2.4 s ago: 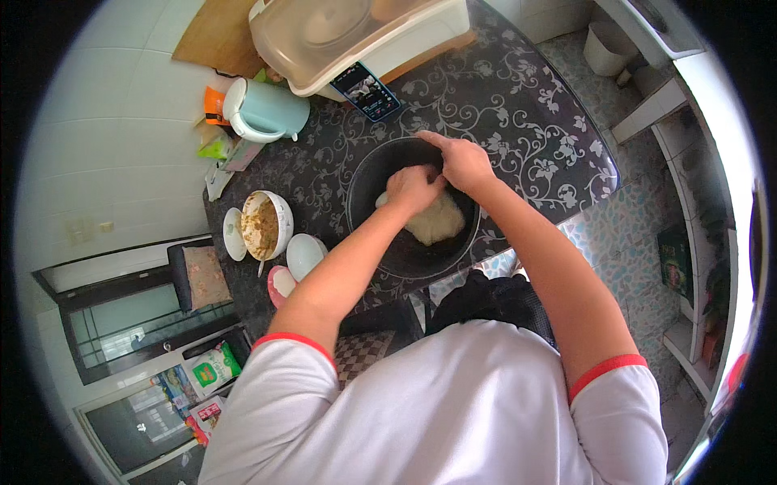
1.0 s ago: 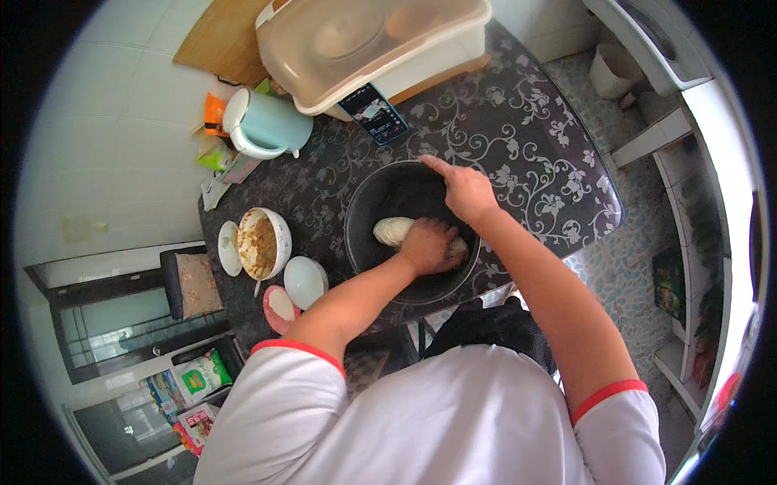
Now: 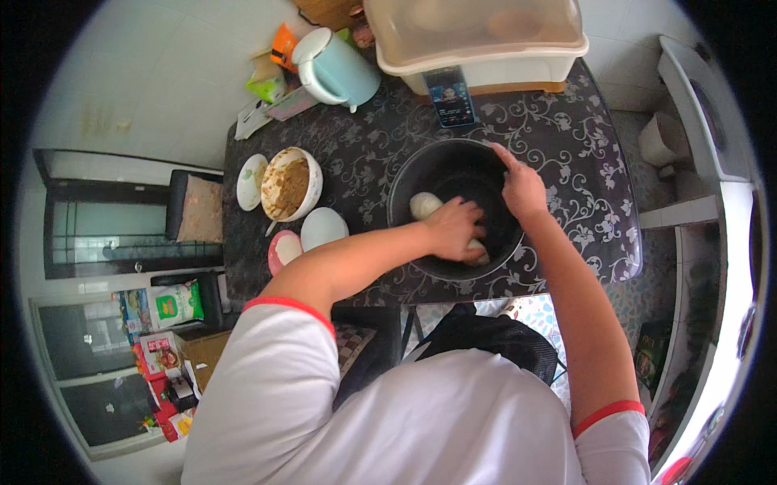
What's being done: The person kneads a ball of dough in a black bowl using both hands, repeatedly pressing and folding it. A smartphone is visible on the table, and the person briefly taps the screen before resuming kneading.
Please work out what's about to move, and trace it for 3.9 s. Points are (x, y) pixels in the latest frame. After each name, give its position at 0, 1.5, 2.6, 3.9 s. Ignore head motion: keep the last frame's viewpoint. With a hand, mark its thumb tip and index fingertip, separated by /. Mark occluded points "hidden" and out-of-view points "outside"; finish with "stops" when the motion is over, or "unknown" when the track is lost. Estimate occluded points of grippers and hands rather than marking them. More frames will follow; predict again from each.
ball of pale dough: (447, 228) (451, 240) (467, 229) (436, 227)
large black bowl: (456, 210) (457, 219) (454, 216) (429, 225)
left hand: (479, 253)/(477, 233) (481, 259)/(485, 247) (504, 209)/(497, 207) (393, 233)/(389, 216)
right hand: (509, 176)/(493, 145) (506, 183)/(487, 152) (511, 188)/(501, 156) (487, 120)/(484, 83)

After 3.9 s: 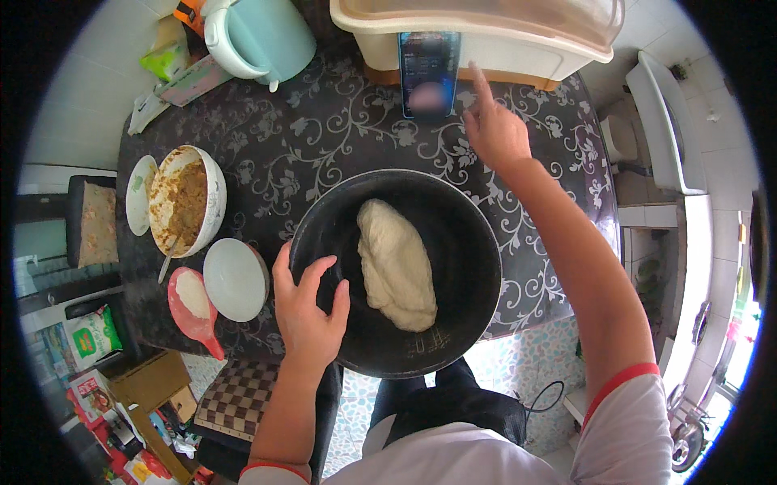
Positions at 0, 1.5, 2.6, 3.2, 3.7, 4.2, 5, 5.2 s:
ball of pale dough: (397, 266) (397, 266) (397, 266) (396, 270) (419, 301) (409, 283) (404, 296) (408, 291)
large black bowl: (396, 272) (396, 273) (394, 272) (392, 273) (402, 281) (403, 287) stops
left hand: (340, 285)/(332, 259) (339, 286)/(333, 263) (339, 285)/(329, 261) (403, 210)/(367, 194) (440, 272)/(428, 259) (439, 221)/(432, 214) (451, 288)/(446, 263) (451, 253)/(441, 241)
right hand: (470, 115)/(476, 65) (473, 107)/(477, 54) (469, 160)/(460, 122) (453, 214)/(443, 185) (471, 228)/(461, 202) (467, 235)/(460, 205) (459, 223)/(450, 199) (466, 236)/(453, 209)

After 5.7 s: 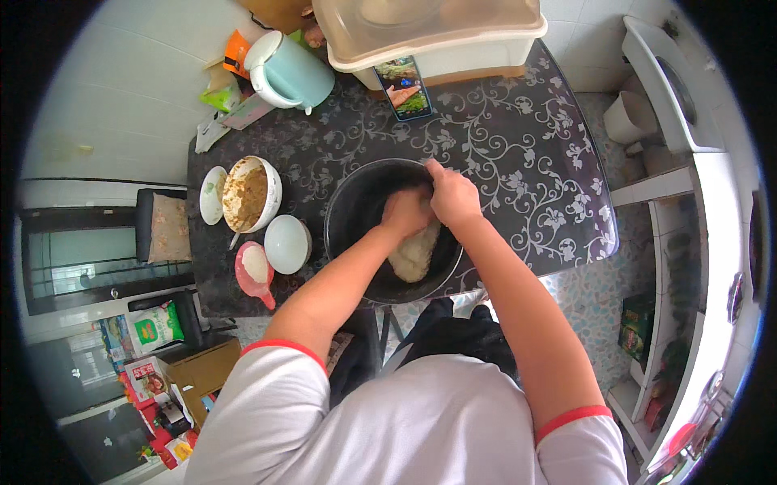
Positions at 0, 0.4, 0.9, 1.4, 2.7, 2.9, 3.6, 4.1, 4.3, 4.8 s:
left hand: (435, 205)/(431, 196) (442, 234)/(440, 217) (431, 195)/(427, 188) (440, 234)/(435, 218) (441, 215)/(434, 207) (439, 202)/(433, 195) (437, 242)/(441, 220) (447, 216)/(438, 202) (445, 206)/(436, 194) (435, 254)/(438, 234)

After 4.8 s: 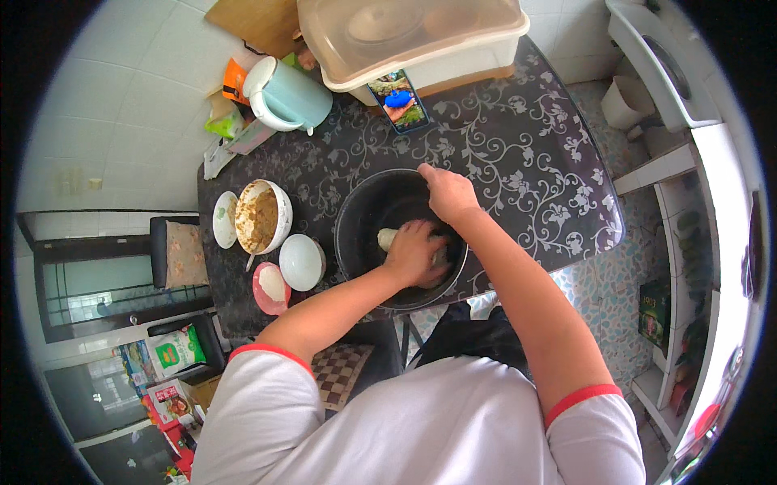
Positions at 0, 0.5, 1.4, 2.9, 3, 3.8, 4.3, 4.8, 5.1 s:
ball of pale dough: (413, 252) (426, 252) (420, 257) (429, 250) (428, 249) (418, 252) (428, 248) (405, 257) (414, 249)
left hand: (445, 260)/(446, 240) (455, 223)/(447, 213) (450, 252)/(447, 236) (455, 218)/(450, 205) (453, 212)/(447, 200) (454, 251)/(450, 229) (455, 218)/(449, 206) (436, 276)/(440, 255) (448, 257)/(453, 236)

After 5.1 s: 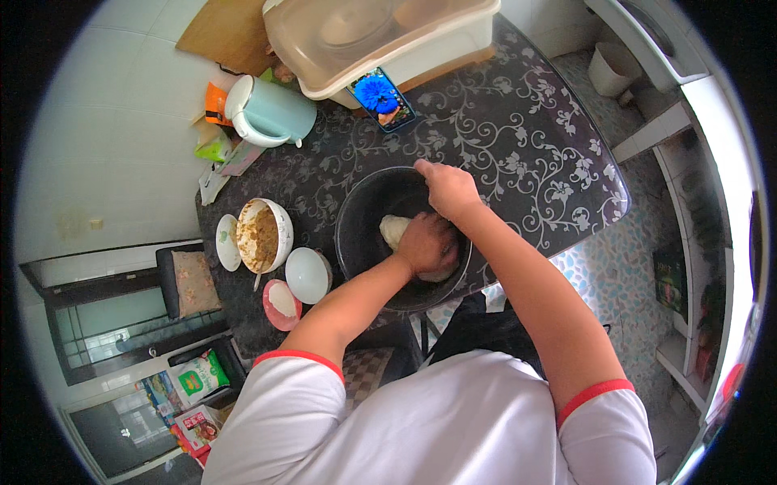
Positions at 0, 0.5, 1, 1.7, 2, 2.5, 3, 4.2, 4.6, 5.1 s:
ball of pale dough: (418, 246) (429, 242) (424, 242) (435, 244) (432, 237) (432, 244) (437, 237) (428, 240) (416, 249) (426, 245)
left hand: (453, 249)/(455, 228) (449, 202)/(439, 184) (388, 201)/(396, 210) (418, 195)/(415, 198) (416, 190)/(413, 192) (454, 230)/(440, 211) (438, 199)/(432, 191) (445, 205)/(437, 198) (442, 255)/(442, 233) (447, 206)/(441, 188)

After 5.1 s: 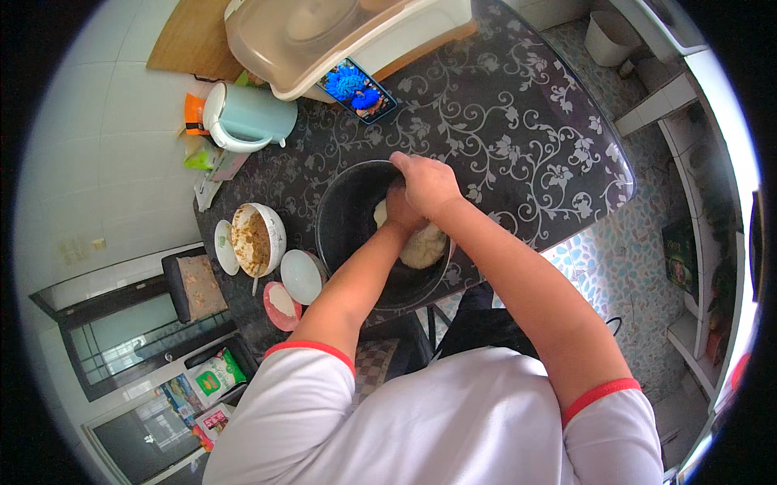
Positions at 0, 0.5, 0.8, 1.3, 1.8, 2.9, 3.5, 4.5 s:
ball of pale dough: (418, 238) (417, 248) (418, 245) (415, 225) (423, 245) (428, 234) (425, 219) (429, 231)
large black bowl: (386, 234) (383, 233) (384, 240) (381, 232) (399, 251) (401, 239) (402, 234) (403, 240)
left hand: (438, 195)/(430, 176) (425, 224)/(414, 206) (428, 207)/(417, 189) (407, 179)/(402, 178) (453, 226)/(432, 209) (444, 225)/(429, 206) (401, 180)/(400, 181) (433, 189)/(425, 182)
right hand: (411, 178)/(397, 161) (409, 175)/(394, 160) (408, 180)/(394, 165) (436, 198)/(417, 159) (422, 194)/(384, 172) (429, 188)/(395, 156) (429, 175)/(395, 151) (431, 182)/(394, 158)

